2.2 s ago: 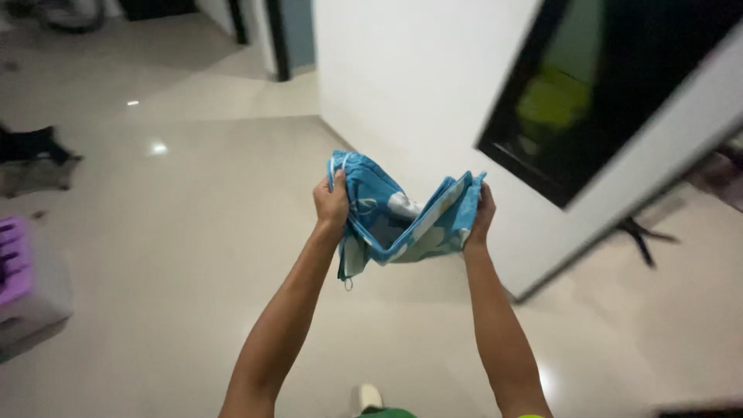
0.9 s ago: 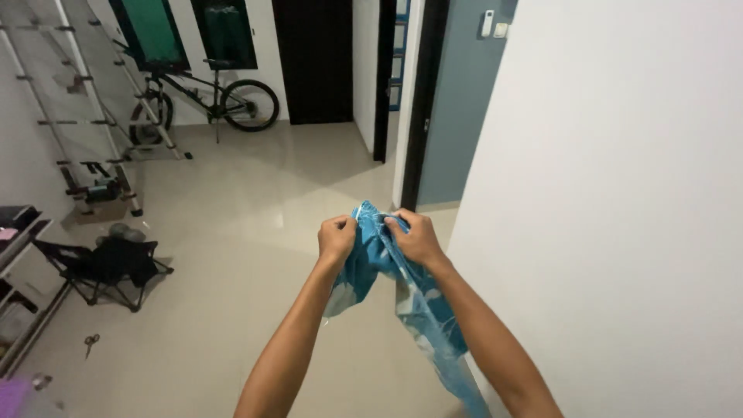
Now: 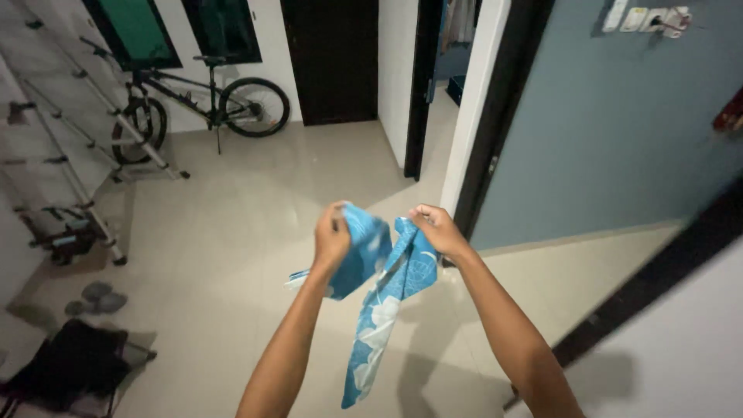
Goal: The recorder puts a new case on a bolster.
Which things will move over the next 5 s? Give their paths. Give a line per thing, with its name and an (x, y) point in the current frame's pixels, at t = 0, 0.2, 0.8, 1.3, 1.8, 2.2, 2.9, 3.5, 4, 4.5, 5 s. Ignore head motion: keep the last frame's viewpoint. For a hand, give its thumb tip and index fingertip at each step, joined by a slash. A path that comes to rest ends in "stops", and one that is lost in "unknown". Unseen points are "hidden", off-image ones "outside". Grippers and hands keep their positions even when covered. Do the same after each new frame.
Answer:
blue floral bolster case: (354, 253) (369, 225) (370, 126) (399, 82) (467, 62) (493, 66) (525, 74) (559, 53) (565, 55) (552, 122) (545, 135)
blue floral pillowcase: (389, 302) (392, 238) (394, 127) (391, 104) (453, 68) (481, 68) (518, 61) (553, 44) (559, 45) (563, 107) (562, 132)
left hand: (342, 212)/(347, 205) (385, 185)/(387, 183) (366, 98)/(368, 103) (391, 63)/(392, 65) (461, 56)/(465, 52) (498, 51)/(497, 54) (532, 73)/(537, 75) (557, 42)/(562, 40) (568, 56)/(573, 50) (554, 119)/(559, 117) (534, 142)/(542, 134)
right hand: (410, 213)/(408, 224) (407, 167)/(405, 174) (397, 96)/(398, 101) (421, 75)/(419, 84) (482, 55)/(478, 62) (517, 58)/(515, 62) (552, 56)/(550, 58) (568, 63)/(574, 56) (576, 52)/(578, 51) (554, 126)/(566, 130) (545, 141)/(556, 139)

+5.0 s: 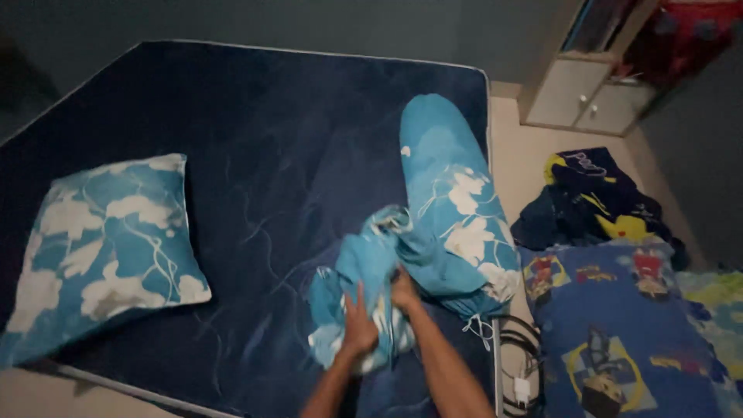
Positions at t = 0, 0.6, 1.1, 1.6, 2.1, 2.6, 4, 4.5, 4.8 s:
blue floral bolster case: (366, 273) (503, 249) (660, 395) (628, 377) outside (526, 260) (302, 378) (314, 334) (314, 328)
blue floral pillowcase: (424, 258) (396, 227) (396, 227) (396, 227) (396, 227) (396, 227) (396, 227) (393, 230) (399, 221)
crumpled blue floral sheet: (342, 331) (342, 331) (342, 331) (342, 331) (342, 331) (342, 331) hidden (352, 279) (373, 279)
yellow flowered bolster case: hidden hidden outside outside outside (674, 199) (258, 260) (173, 311) (173, 311)
red bolster: hidden hidden hidden hidden outside (696, 209) (255, 263) (173, 311) (173, 311)
left hand: (371, 325)/(360, 283) (524, 266)/(516, 239) outside outside/(643, 417) (693, 346)/(703, 329) (506, 145)/(488, 131) (294, 325)/(286, 300) (311, 347)/(295, 325) (308, 350)/(296, 330)
right hand: (381, 285)/(392, 255) (624, 320)/(636, 315) outside outside outside (693, 196)/(693, 221) (271, 244)/(261, 231) (376, 295)/(375, 262) (386, 237)/(395, 231)

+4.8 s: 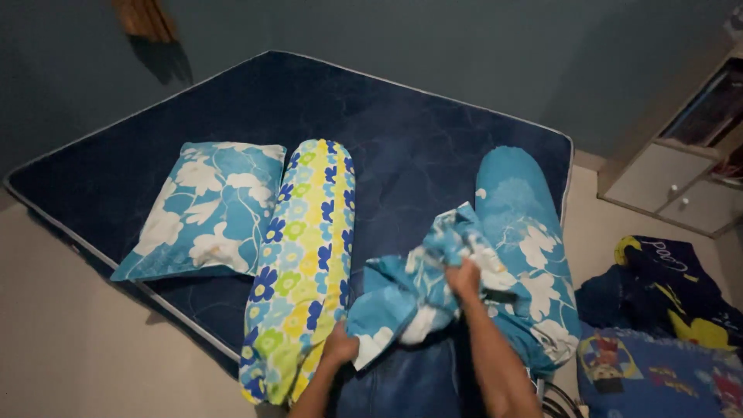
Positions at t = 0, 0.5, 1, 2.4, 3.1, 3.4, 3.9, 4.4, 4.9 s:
blue floral bolster case: (381, 316) (397, 294) (394, 298) (416, 292) stops
blue floral pillowcase: (464, 250) (471, 220) (431, 217) stops
crumpled blue floral sheet: (424, 296) (409, 168) (380, 183) stops
yellow flowered bolster case: (302, 267) (302, 267) (301, 267) (318, 217) (305, 180) (312, 173) (314, 203) (297, 215) (285, 260)
red bolster: (302, 267) (302, 267) (301, 267) (318, 217) (305, 180) (312, 173) (354, 257) (297, 215) (344, 270)
left hand: (357, 340)/(348, 320) (379, 312)/(379, 301) (311, 337)/(311, 305) (340, 279)/(332, 272) (350, 255)/(340, 260) (350, 241)/(336, 247) (343, 261)/(333, 269) (377, 279)/(377, 247) (352, 224)/(355, 215)
right hand: (447, 261)/(456, 258) (418, 253)/(424, 221) (417, 315)/(420, 303) (418, 295)/(424, 292) (353, 259)/(354, 252) (351, 247)/(357, 242) (386, 274)/(397, 263) (404, 259)/(403, 260) (443, 227)/(447, 218)

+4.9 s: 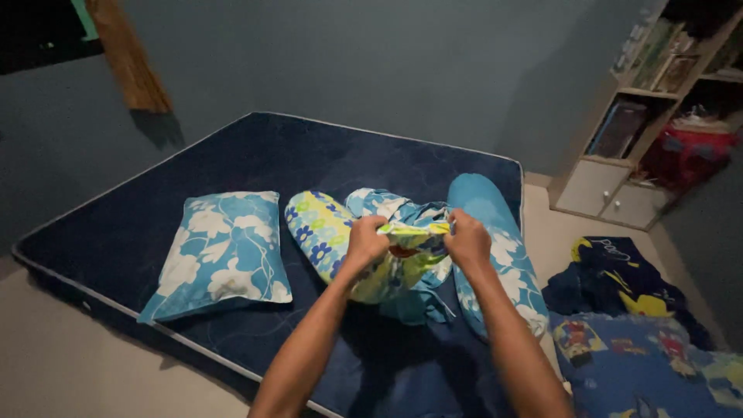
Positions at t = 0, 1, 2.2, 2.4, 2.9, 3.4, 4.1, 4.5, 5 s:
yellow flowered bolster case: (360, 250) (350, 311) (329, 299) (352, 291) (403, 313) (448, 314) (413, 315) (403, 302) (385, 318)
red bolster: (401, 251) (378, 328) (329, 299) (352, 291) (435, 303) (530, 354) (570, 361) (549, 295) (515, 327)
left hand: (382, 235)/(383, 228) (359, 275)/(367, 268) (380, 312)/(388, 296) (370, 335)/(358, 296) (379, 305)/(386, 286) (356, 298)/(371, 303) (307, 260)/(313, 266) (518, 368)/(509, 349) (469, 319)/(456, 295)
right hand: (450, 229)/(452, 221) (416, 266)/(413, 271) (387, 337)/(381, 318) (390, 327)/(387, 301) (456, 310)/(450, 306) (522, 340)/(522, 332) (587, 348)/(576, 330) (563, 297)/(572, 285) (568, 321)/(565, 313)

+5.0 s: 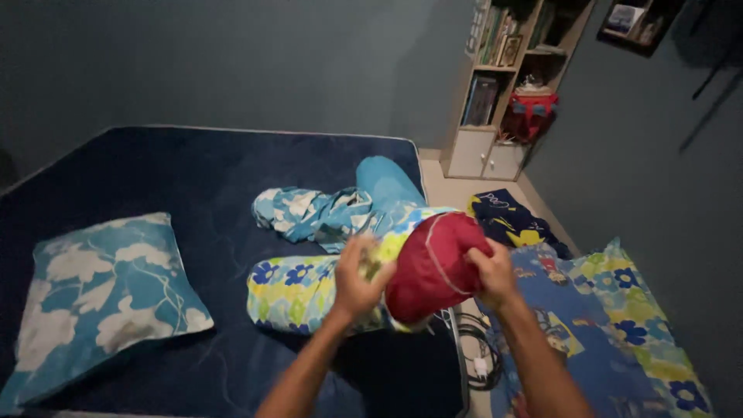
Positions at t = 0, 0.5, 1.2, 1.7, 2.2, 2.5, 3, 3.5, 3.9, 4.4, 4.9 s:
yellow flowered bolster case: (325, 288) (329, 309) (320, 276) (319, 270) (278, 279) (294, 282) (342, 239) (379, 190) (353, 171) (363, 160) (412, 158)
red bolster: (435, 265) (431, 296) (423, 243) (413, 205) (413, 190) (413, 183) (438, 169) (496, 137) (458, 77) outside (570, 12)
left hand: (398, 264)/(383, 248) (396, 223)/(395, 219) (356, 213)/(354, 208) (362, 196)/(361, 199) (333, 208)/(332, 213) (325, 217)/(324, 222) (326, 231)/(316, 236) (337, 179)/(329, 196) (292, 203)/(289, 218) (266, 261)/(279, 265) (247, 231)/(246, 241)
right hand: (472, 248)/(469, 242) (413, 253)/(440, 241) (434, 222)/(447, 216) (435, 183)/(441, 177) (346, 209)/(360, 207) (357, 195)/(374, 192) (404, 157)/(424, 162) (480, 113)/(498, 116) (432, 58)/(458, 61) outside outside

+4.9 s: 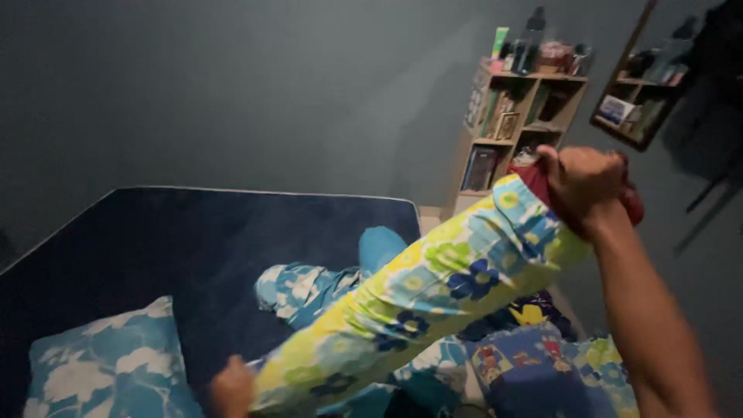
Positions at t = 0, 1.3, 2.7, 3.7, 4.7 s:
yellow flowered bolster case: (412, 302) (349, 377) (334, 401) (351, 382) (297, 392)
red bolster: (569, 192) (363, 256) (337, 275) (329, 176) (440, 206)
left hand: (239, 354)/(237, 364) (349, 294)/(308, 253) (326, 320)/(290, 271) (302, 242)/(274, 234) (334, 342)/(297, 291)
right hand: (543, 151)/(569, 174) (396, 278)/(400, 252) (326, 246)/(350, 224) (379, 306)/(382, 270) (372, 235)/(413, 227)

